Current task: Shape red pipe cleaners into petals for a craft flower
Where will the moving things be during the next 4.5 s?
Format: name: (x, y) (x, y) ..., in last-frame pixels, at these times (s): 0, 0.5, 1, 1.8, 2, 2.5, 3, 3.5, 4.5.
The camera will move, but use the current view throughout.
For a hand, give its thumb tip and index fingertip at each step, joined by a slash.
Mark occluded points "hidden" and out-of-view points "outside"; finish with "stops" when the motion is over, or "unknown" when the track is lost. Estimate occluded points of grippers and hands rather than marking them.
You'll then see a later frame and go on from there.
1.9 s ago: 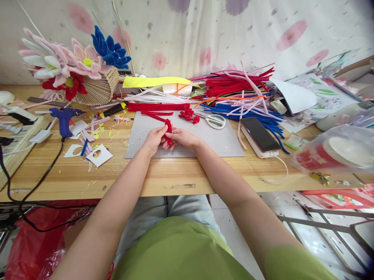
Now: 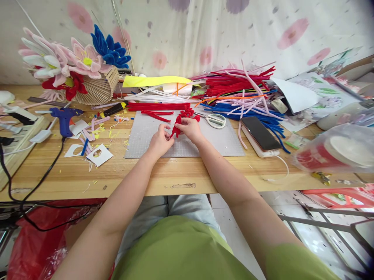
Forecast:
left hand: (173, 139)/(171, 129) (170, 133)/(172, 134) (168, 129)/(166, 131) (175, 130)/(174, 137) (174, 130)/(172, 138) (175, 129)/(174, 135) (175, 133)/(176, 136) (175, 135)/(178, 136) (173, 133)/(175, 134)
right hand: (174, 124)/(175, 124) (172, 128)/(174, 127) (170, 126)/(173, 126) (170, 126)/(172, 127) (170, 127)/(173, 127) (172, 127)/(172, 126) (172, 129)/(174, 130) (174, 130)/(171, 129) (173, 131)/(164, 127)

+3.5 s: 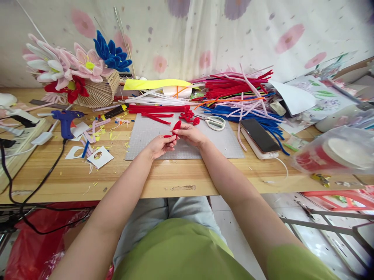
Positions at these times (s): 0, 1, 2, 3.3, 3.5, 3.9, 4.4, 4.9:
red pipe cleaner petal: (176, 128) (175, 125) (176, 127) (177, 132) (177, 132) (176, 132) (174, 134) (172, 134)
left hand: (175, 137)/(178, 138) (173, 135)/(175, 136) (174, 133)/(173, 135) (175, 140)/(174, 140) (172, 139)/(172, 139) (175, 137)/(170, 136) stops

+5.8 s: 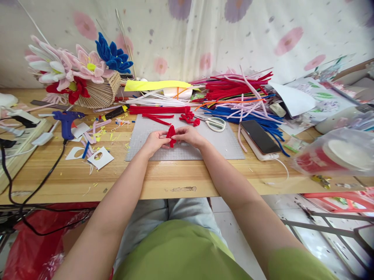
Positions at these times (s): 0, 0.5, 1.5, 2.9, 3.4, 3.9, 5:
red pipe cleaner petal: (171, 134) (172, 133) (176, 129) (171, 125) (171, 125) (176, 128) (175, 127)
left hand: (174, 140)/(173, 134) (175, 141)/(175, 132) (175, 137)/(171, 135) (175, 132)/(176, 133) (170, 133)/(173, 134) (174, 137)/(176, 139) (174, 136)/(176, 137)
right hand: (171, 138)/(170, 137) (171, 137)/(169, 140) (173, 132)/(175, 134) (174, 123)/(169, 135) (172, 135)/(175, 136) (170, 131)/(170, 130) (168, 132)/(171, 132)

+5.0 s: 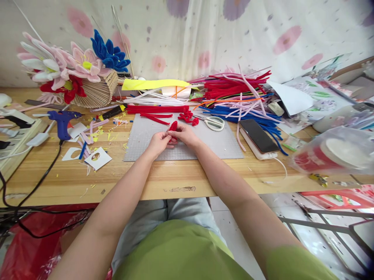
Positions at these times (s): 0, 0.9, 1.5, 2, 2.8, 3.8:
left hand: (172, 135)/(175, 137) (168, 132)/(169, 133) (170, 133)/(172, 133) (175, 139)/(172, 132) (170, 134)/(165, 129) (165, 131)/(164, 134)

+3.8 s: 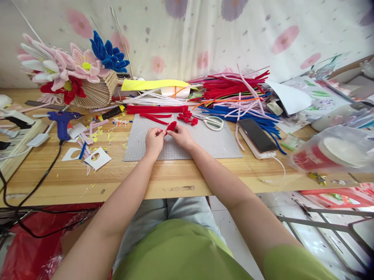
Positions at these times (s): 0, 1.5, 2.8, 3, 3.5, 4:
left hand: (164, 131)/(163, 134) (165, 127)/(163, 131) (168, 123)/(169, 130) (168, 127)/(169, 131) (168, 129)/(170, 129) (169, 130)/(165, 131)

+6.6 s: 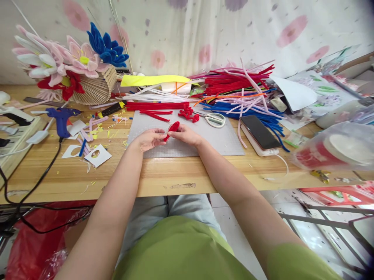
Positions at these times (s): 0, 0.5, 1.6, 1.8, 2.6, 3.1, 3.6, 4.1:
red pipe cleaner petal: (174, 128) (170, 124) (168, 129) (169, 133) (168, 131) (161, 126) (161, 127) (158, 129)
left hand: (166, 137)/(165, 132) (170, 135)/(167, 131) (172, 135)/(169, 132) (172, 138)/(172, 136) (172, 131)/(166, 130) (166, 125)/(161, 127) stops
right hand: (166, 133)/(169, 135) (169, 128)/(171, 127) (171, 120)/(174, 126) (168, 124)/(170, 127) (169, 127)/(172, 129) (165, 130)/(169, 128) (168, 130)/(170, 132) (166, 133)/(168, 135)

